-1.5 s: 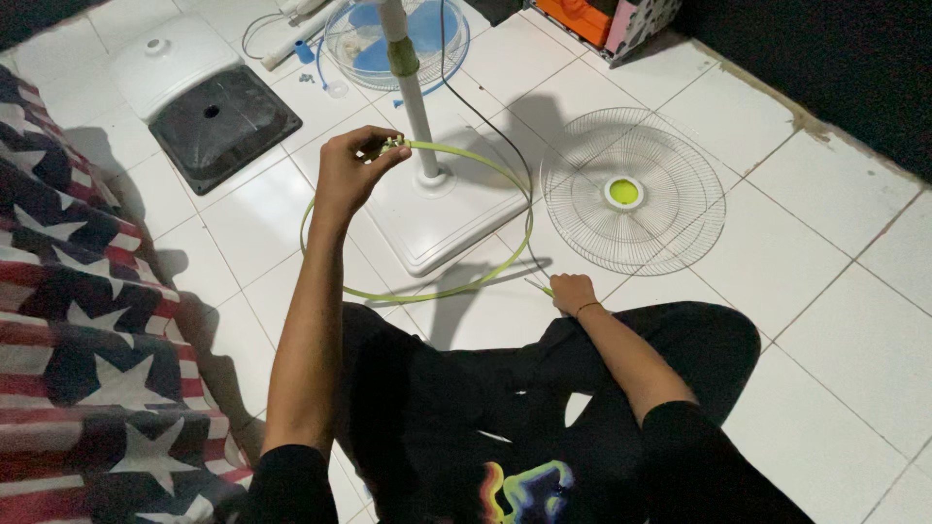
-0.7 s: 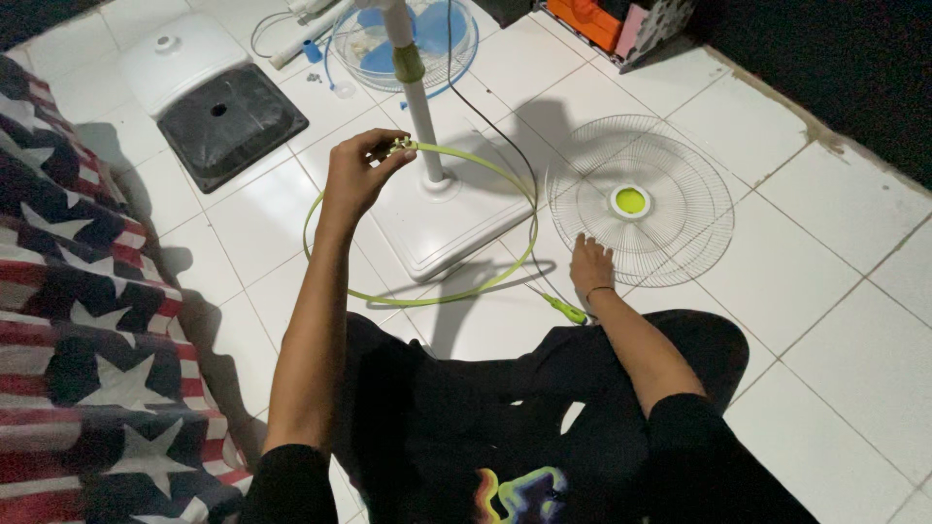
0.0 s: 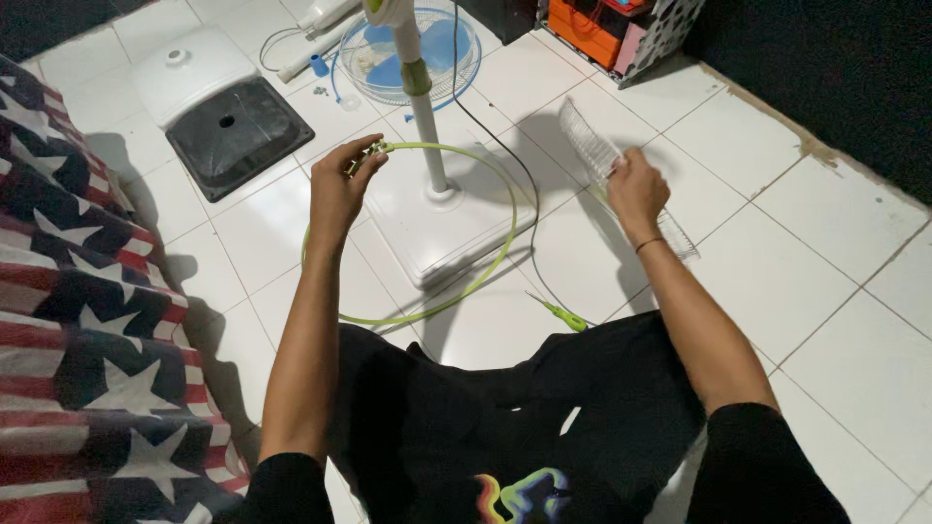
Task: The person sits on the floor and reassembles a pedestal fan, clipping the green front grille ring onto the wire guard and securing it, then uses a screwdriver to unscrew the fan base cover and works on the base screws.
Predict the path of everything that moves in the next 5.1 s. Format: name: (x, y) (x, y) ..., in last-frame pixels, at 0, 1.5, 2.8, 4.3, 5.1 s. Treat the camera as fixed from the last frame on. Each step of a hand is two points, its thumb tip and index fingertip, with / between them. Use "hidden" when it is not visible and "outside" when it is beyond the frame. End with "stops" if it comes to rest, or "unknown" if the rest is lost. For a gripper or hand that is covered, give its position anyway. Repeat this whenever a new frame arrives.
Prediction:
green plastic grille ring: (411, 233) (381, 237) (380, 256) stops
wire fan guard with green hub: (623, 183) (471, 242) (421, 263) (405, 257) (401, 259)
left hand: (383, 157)/(379, 136) (339, 174)/(339, 165) (329, 191)/(327, 187) (337, 183)/(332, 179) (342, 191)/(337, 187)
right hand: (622, 162)/(620, 164) (484, 144)/(485, 157) (472, 199)/(483, 188) (402, 169)/(423, 164) (433, 173)/(441, 173)

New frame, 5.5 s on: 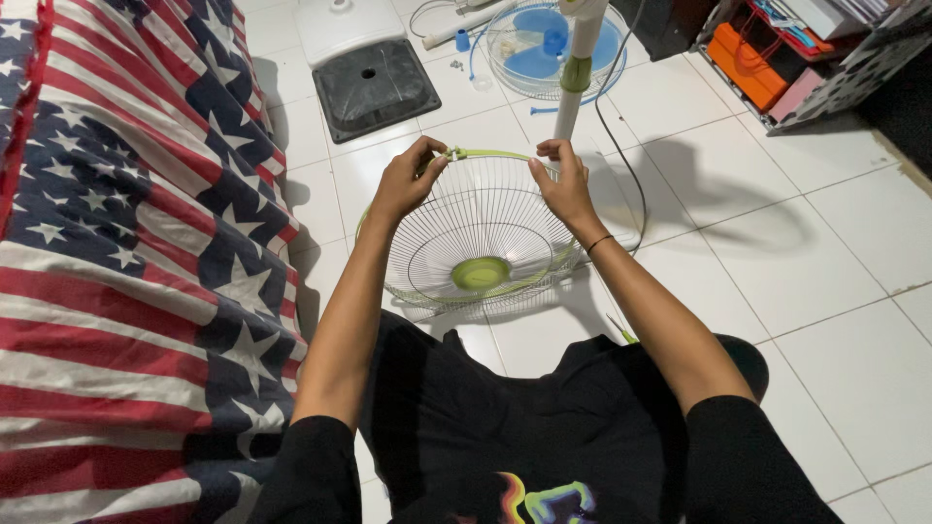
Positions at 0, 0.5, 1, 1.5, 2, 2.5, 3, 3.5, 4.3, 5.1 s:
left hand: (445, 160)/(443, 155) (446, 160)/(444, 155) (446, 163)/(444, 158) (443, 163)/(441, 156) (441, 159)/(439, 157) (447, 159)/(446, 156) (445, 164)/(450, 161) (446, 172)/(449, 165) (430, 170)/(429, 173) (421, 166)/(414, 179)
right hand: (531, 162)/(541, 150) (527, 163)/(549, 151) (530, 166)/(553, 157) (546, 169)/(558, 183) (545, 163)/(563, 168) (519, 159)/(541, 159) (508, 160)/(524, 155) (508, 162)/(517, 166) (519, 163)/(526, 179) (519, 167)/(522, 183)

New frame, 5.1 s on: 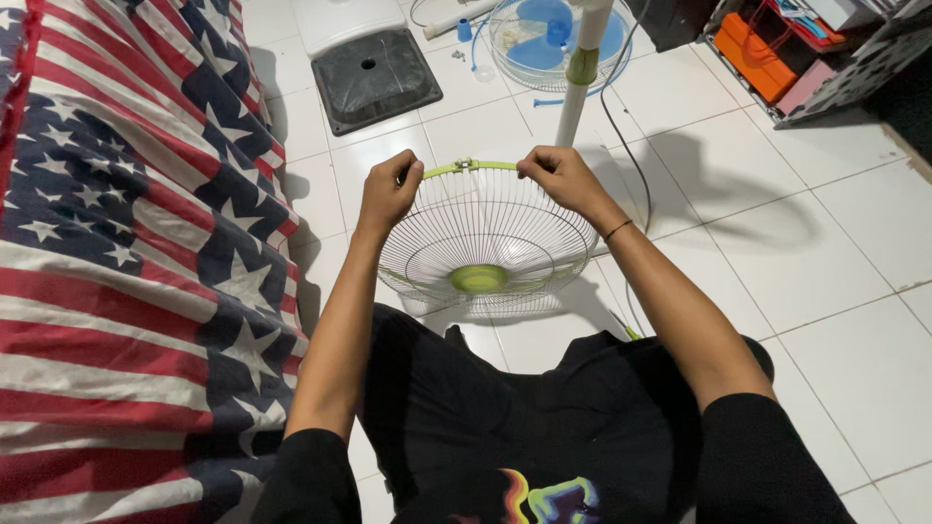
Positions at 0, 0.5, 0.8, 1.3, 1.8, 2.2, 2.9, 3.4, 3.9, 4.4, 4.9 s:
green plastic grille ring: (478, 233) (479, 236) (480, 236) (480, 238) (481, 232) (480, 232) (483, 226) (482, 220) stops
left hand: (420, 163)/(413, 176) (423, 163)/(413, 183) (422, 163)/(410, 183) (425, 164)/(409, 188) (405, 162)/(392, 193) stops
right hand: (520, 165)/(523, 180) (521, 170)/(525, 186) (520, 171)/(531, 191) (530, 173)/(536, 195) (544, 171)/(553, 193) (565, 185)/(578, 208) (481, 222)/(506, 178) (474, 233)/(510, 180) (488, 213)/(539, 218) (503, 187)/(548, 209) (502, 183)/(546, 204)

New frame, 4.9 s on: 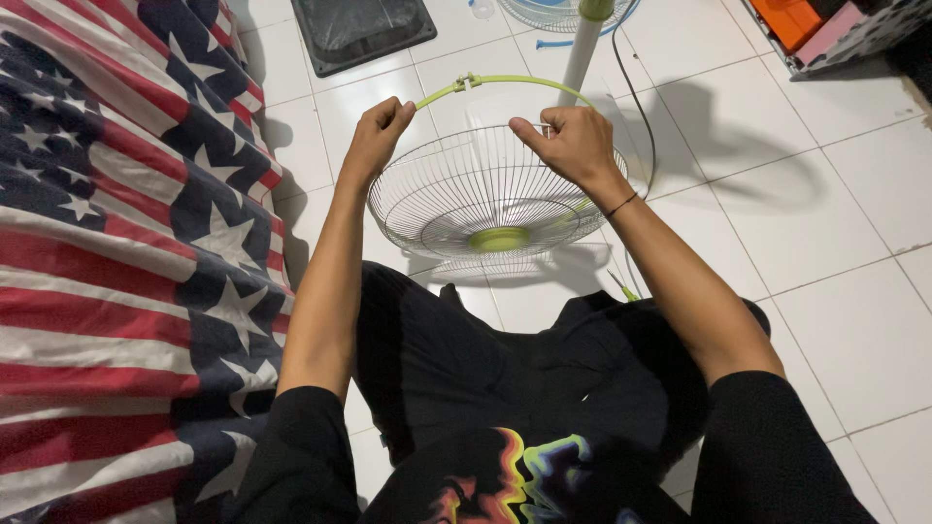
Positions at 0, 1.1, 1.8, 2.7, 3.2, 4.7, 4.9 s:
green plastic grille ring: (492, 166) (495, 170) (490, 179) (493, 181) stops
left hand: (414, 103)/(392, 132) (415, 106)/(395, 134) (389, 108)/(389, 137) (411, 118)/(407, 143) (410, 120)/(403, 144) (440, 111)/(439, 126) (459, 109)/(443, 127)
right hand: (512, 127)/(560, 151) (507, 129)/(554, 156) (508, 123)/(545, 149) (507, 114)/(544, 139) (537, 99)/(543, 109) (505, 108)/(509, 114) (522, 108)/(519, 116)

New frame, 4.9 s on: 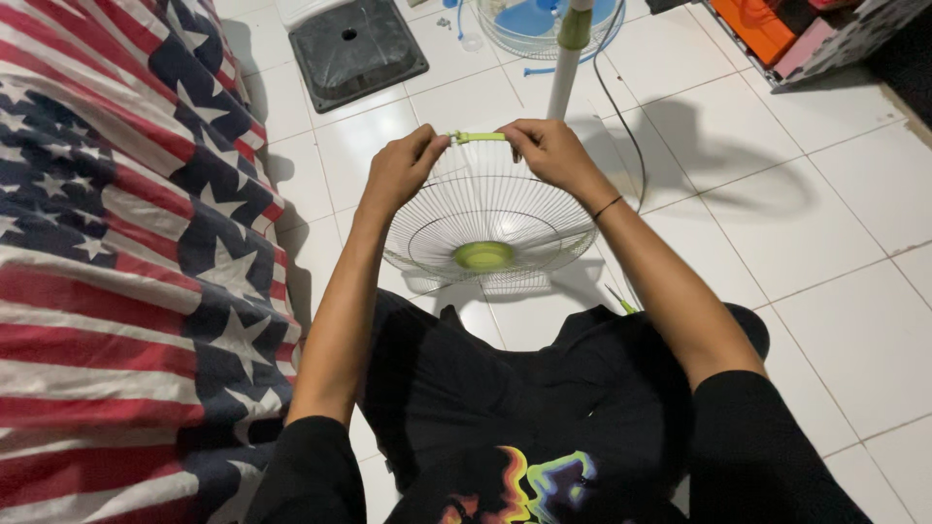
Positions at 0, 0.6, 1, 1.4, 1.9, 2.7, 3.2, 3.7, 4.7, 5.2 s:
green plastic grille ring: (485, 208) (471, 201) (467, 201) (469, 202) (470, 202) (478, 206) stops
wire fan guard with green hub: (486, 215) (472, 209) (468, 209) (470, 211) (470, 211) (478, 214) stops
left hand: (447, 137)/(432, 155) (411, 133)/(398, 154) (407, 132)/(393, 154) (410, 134)/(397, 158) (410, 135)/(398, 157) (421, 142)/(416, 145) (453, 149)/(449, 143) (455, 148)/(449, 141) (467, 151)/(461, 139) (458, 143)/(458, 133)
right hand: (506, 134)/(503, 141) (575, 171)/(568, 169) (582, 193)/(577, 182) (583, 214)/(576, 204) (583, 210)/(577, 205) (577, 164)/(566, 137) (502, 157)/(496, 138) (505, 147)/(514, 149) (504, 149)/(521, 163) (616, 113)/(613, 122)

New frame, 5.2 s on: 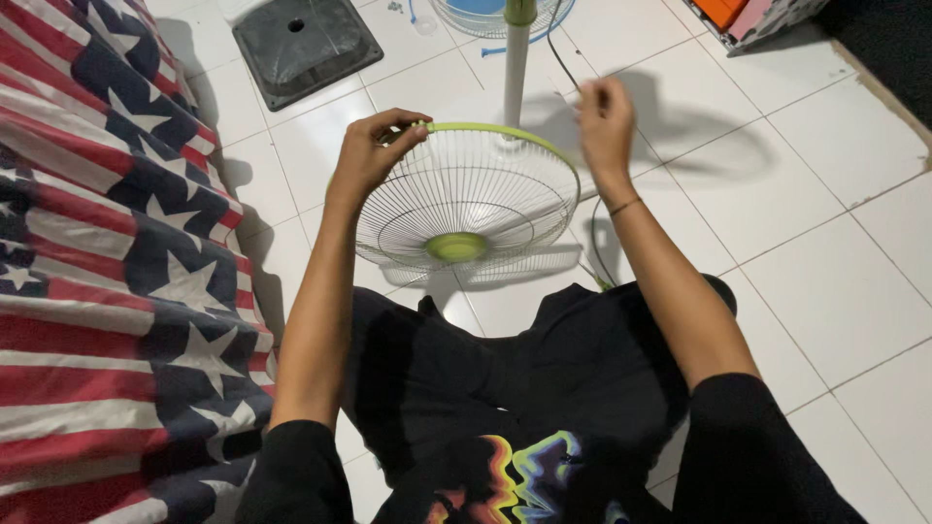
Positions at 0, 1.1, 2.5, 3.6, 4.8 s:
green-handled screwdriver: (600, 281) (624, 179) (493, 137) (492, 138) (504, 132)
left hand: (426, 131)/(426, 120) (434, 136)/(431, 127) (437, 148)/(437, 135) (443, 149)/(419, 149) (445, 152)/(423, 139)
right hand: (586, 89)/(584, 99) (626, 154)/(635, 156) (509, 150)/(495, 129) (508, 141)/(485, 122) (513, 146)/(517, 117)

